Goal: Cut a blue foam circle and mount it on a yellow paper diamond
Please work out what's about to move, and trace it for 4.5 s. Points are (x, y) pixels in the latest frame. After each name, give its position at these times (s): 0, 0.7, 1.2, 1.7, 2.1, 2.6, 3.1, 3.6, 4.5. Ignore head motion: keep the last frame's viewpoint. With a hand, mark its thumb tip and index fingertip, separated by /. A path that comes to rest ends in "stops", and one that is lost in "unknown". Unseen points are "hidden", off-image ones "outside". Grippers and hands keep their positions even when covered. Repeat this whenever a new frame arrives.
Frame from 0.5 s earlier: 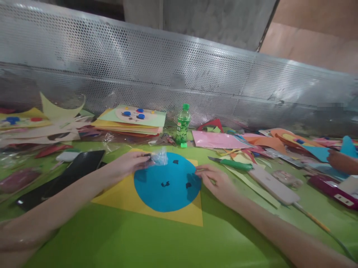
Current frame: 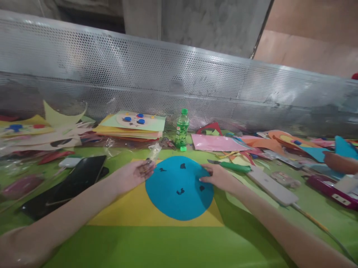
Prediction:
blue foam circle: (180, 188) (185, 155) (175, 185) (174, 184) (173, 186) (172, 185) (174, 185) (173, 186) (184, 200)
yellow paper sheet: (161, 195) (161, 195) (161, 195) (161, 195) (161, 195) (161, 195) (172, 190) (171, 189) (183, 201)
small clear plastic bag: (153, 153) (137, 145) (149, 152) (151, 154) (151, 155) (144, 160) (135, 166) stops
left hand: (146, 162)/(149, 159) (134, 153)/(136, 151) (143, 157)/(144, 156) (145, 160)/(147, 160) (146, 160)/(147, 160) (134, 161)/(134, 155) (177, 195)/(175, 176) (176, 195)/(166, 169) (172, 228)/(177, 183)
right hand: (200, 179)/(199, 166) (205, 161)/(197, 161) (199, 202)/(184, 203) (211, 190)/(190, 195) (202, 184)/(190, 172) (201, 189)/(190, 186) (181, 149)/(184, 161) (169, 146)/(172, 156) (181, 141)/(183, 153)

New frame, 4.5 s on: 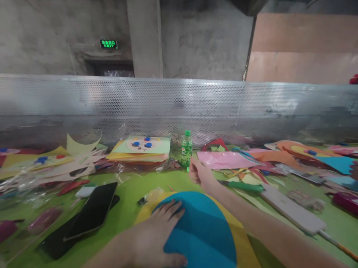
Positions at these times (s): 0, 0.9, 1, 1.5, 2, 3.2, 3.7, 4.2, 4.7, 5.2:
blue foam circle: (195, 229) (184, 228) (184, 228) (184, 228) (184, 228) hidden (183, 225) stops
yellow paper sheet: (193, 231) (181, 229) stops
left hand: (184, 264)/(186, 209) (173, 196)/(172, 192) (163, 181)/(160, 191) unknown
right hand: (186, 163)/(190, 175) (182, 175)/(183, 181) (179, 184)/(185, 191) (175, 187)/(185, 193) (189, 166)/(198, 174) (200, 183)/(192, 177) stops

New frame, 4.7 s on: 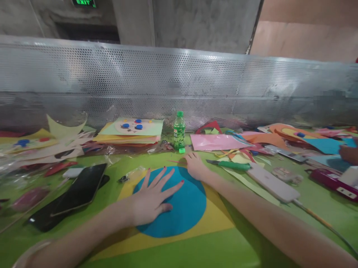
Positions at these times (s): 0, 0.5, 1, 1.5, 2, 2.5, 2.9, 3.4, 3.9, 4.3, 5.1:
stack of colored craft sheets: (130, 132) (130, 132) (130, 132) (130, 132) (129, 128) (129, 126) (129, 128) (130, 128) (129, 127) (126, 127) (123, 123)
left hand: (173, 206)/(183, 184) (173, 198)/(181, 176) (178, 214)/(187, 186) (144, 155)/(147, 153) (127, 145)/(131, 140) (132, 141)/(133, 139) (126, 140)/(127, 137) (133, 144)/(135, 142) (131, 144)/(138, 137) (137, 142)/(134, 142) (141, 139)/(141, 135)
right hand: (189, 164)/(183, 159) (189, 165)/(183, 160) (189, 165)/(183, 159) (189, 165)/(183, 160) (185, 162)/(183, 161) stops

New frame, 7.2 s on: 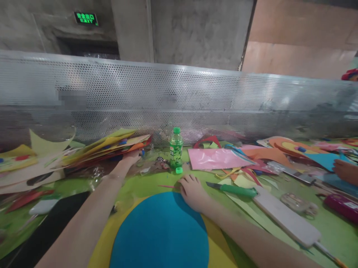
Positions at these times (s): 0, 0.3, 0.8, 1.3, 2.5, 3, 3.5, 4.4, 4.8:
stack of colored craft sheets: (111, 150) (111, 148) (110, 148) hidden hidden (107, 145) (108, 149) (109, 158) (109, 158)
small blue round craft piece: hidden hidden hidden hidden hidden hidden hidden (168, 186) (138, 187)
right hand: (182, 187)/(179, 185) (182, 188)/(179, 185) (182, 188)/(179, 185) (182, 187)/(179, 185) (182, 188)/(179, 185) (182, 188)/(178, 185) (182, 188)/(178, 185) (171, 194)/(168, 184) (176, 192)/(174, 184)

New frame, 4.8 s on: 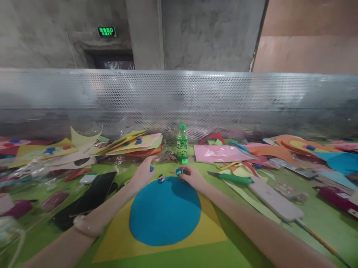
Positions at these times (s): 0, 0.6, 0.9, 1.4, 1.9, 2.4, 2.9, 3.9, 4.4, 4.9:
green-handled snips: (232, 177) (232, 177) (232, 177) (232, 177) (232, 177) (232, 177) (232, 177) (184, 171) (181, 176) (183, 174)
small light green craft piece: (179, 172) (175, 177) (169, 181) (167, 181) (166, 183) (169, 177) (166, 177) (167, 176) (170, 182) (169, 180)
small blue round craft piece: (161, 179) (164, 183) (165, 185) (164, 181) (163, 184) (159, 185) (176, 175) stops
small blue round craft piece: (152, 169) (156, 179) (156, 169) (147, 173) hidden hidden hidden hidden (156, 174) (156, 174)
left hand: (155, 169)/(159, 159) (162, 180)/(163, 166) (172, 191)/(173, 174) (168, 185)/(169, 168) (167, 188)/(170, 168) (166, 186)/(170, 173) (169, 180)/(170, 176) (170, 180)/(170, 175) (172, 181)/(174, 180) (172, 183)/(173, 177)
right hand: (180, 175)/(179, 169) (178, 178)/(175, 174) (172, 182)/(173, 177) (170, 183)/(170, 182) (171, 182)/(169, 184) (170, 177)/(169, 177) (182, 164)/(179, 153) (189, 174)/(185, 173) (185, 181)/(180, 177) (186, 180)/(182, 178)

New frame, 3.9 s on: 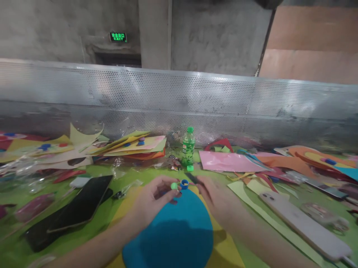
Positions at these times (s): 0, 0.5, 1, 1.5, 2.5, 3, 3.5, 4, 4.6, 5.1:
green-handled snips: (195, 180) (192, 187) (195, 187) (189, 199) (190, 194) stops
small light green craft piece: (174, 186) (178, 193) (177, 191) (178, 191) (179, 188) (181, 191) (181, 192) (182, 193) (175, 183) (178, 185)
left hand: (178, 191)/(177, 184) (181, 192)/(182, 190) (181, 195)/(181, 187) (181, 197)/(179, 188) (180, 192)/(180, 188) (182, 196)/(181, 193) unknown
right hand: (201, 184)/(195, 182) (196, 193)/(189, 188) (198, 192)/(192, 188) (194, 203)/(187, 196) (194, 201)/(188, 194) (193, 203)/(188, 201) (194, 202)/(188, 195) (194, 203)/(188, 200) (196, 201)/(190, 199) (195, 201)/(189, 196)

